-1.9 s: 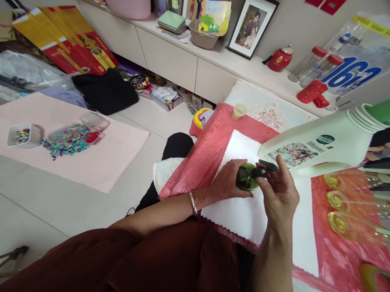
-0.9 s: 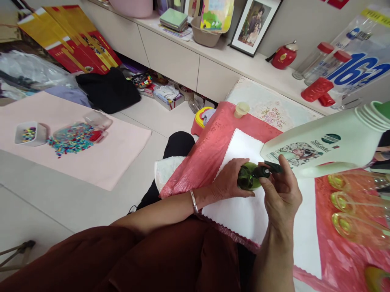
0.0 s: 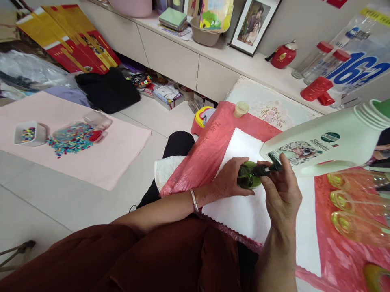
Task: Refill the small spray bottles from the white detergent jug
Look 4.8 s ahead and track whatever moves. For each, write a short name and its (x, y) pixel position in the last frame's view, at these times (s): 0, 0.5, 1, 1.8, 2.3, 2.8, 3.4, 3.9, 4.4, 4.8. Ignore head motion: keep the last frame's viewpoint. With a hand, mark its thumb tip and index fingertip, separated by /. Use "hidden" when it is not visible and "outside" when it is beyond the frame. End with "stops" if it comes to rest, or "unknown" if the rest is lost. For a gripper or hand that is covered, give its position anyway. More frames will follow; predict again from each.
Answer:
right hand: (260, 175)/(281, 155) (259, 176)/(281, 155) (259, 176)/(282, 154) (254, 176)/(283, 154) (253, 176)/(279, 155) (255, 177)/(285, 153) (261, 176)/(280, 157) (253, 177)/(280, 155) (265, 175)/(288, 156) (261, 177)/(280, 157)

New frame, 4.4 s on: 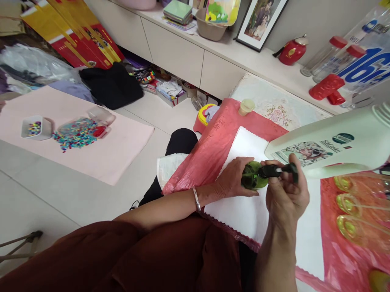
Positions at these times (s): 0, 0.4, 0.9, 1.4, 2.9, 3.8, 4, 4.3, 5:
right hand: (271, 176)/(297, 157) (267, 178)/(288, 158) (265, 178)/(286, 158) (265, 177)/(287, 157) (264, 176)/(291, 158) (262, 176)/(290, 158) (260, 174)/(287, 159) (256, 172)/(284, 158) (258, 174)/(271, 167)

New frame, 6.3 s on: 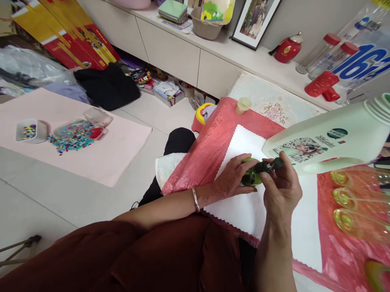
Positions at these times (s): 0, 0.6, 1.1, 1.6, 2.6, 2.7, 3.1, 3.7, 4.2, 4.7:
dark green bottle: (250, 174) (251, 174) (250, 174) (251, 173) (251, 174) (251, 174) (251, 174) (250, 174) (264, 175) (258, 172)
black pump head with tube: (272, 165) (273, 164) (274, 165) (274, 166) (272, 167) (272, 167) (272, 167) (270, 165) (310, 172) (299, 171)
left hand: (259, 194)/(258, 161) (260, 194)/(258, 161) (260, 194)/(258, 161) (259, 194)/(257, 160) (260, 194)/(256, 159) (260, 193)/(256, 159) (260, 194)/(256, 159) (260, 195)/(255, 158) (248, 174)/(248, 155) (256, 190)/(251, 159)
right hand: (259, 173)/(283, 153) (257, 173)/(286, 151) (257, 172)/(286, 151) (257, 173)/(291, 150) (253, 171)/(280, 152) (254, 172)/(281, 151) (254, 172)/(280, 152) (253, 171)/(275, 153) (289, 175)/(311, 162) (277, 175)/(294, 161)

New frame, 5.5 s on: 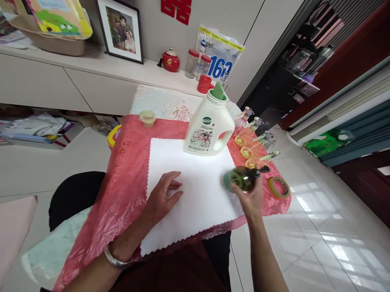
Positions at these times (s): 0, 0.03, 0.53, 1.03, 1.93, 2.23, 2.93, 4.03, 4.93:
dark green bottle: (240, 179) (245, 180) (265, 181) stops
black pump head with tube: (260, 171) (266, 173) (284, 175) stops
left hand: (180, 190)/(181, 174) (180, 190)/(181, 174) (180, 189)/(181, 176) (179, 188)/(182, 178) (179, 190)/(186, 182) (179, 189)/(185, 182) (181, 191)/(185, 182) (161, 190)/(173, 169) (159, 188)/(169, 167)
right hand: (232, 183)/(250, 168) (236, 183)/(255, 169) (259, 181)/(275, 173) unknown

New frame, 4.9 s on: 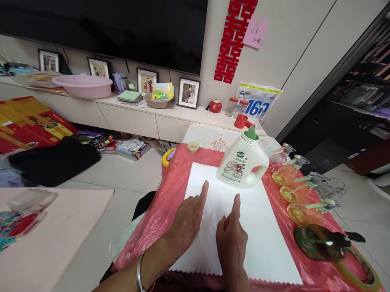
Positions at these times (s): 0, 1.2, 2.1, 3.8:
dark green bottle: (317, 243) (317, 243) (317, 243) (250, 214)
black pump head with tube: (349, 239) (349, 239) (349, 239) (263, 197)
left hand: (193, 205)/(205, 188) (195, 207)/(206, 188) (196, 212)/(209, 193) (215, 213)/(222, 202)
right hand: (230, 220)/(239, 196) (229, 220)/(235, 196) (226, 221)/(232, 195) (239, 219)/(260, 196)

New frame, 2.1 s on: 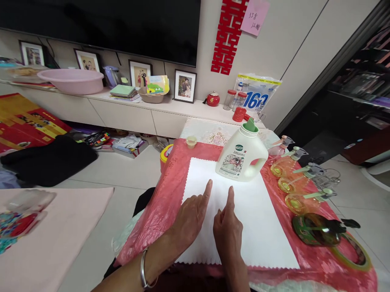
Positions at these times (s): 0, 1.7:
dark green bottle: (314, 230) (251, 207)
black pump head with tube: (344, 225) (266, 190)
left hand: (196, 207)/(208, 187) (215, 207)/(222, 196)
right hand: (226, 214)/(231, 189) (239, 212)/(260, 189)

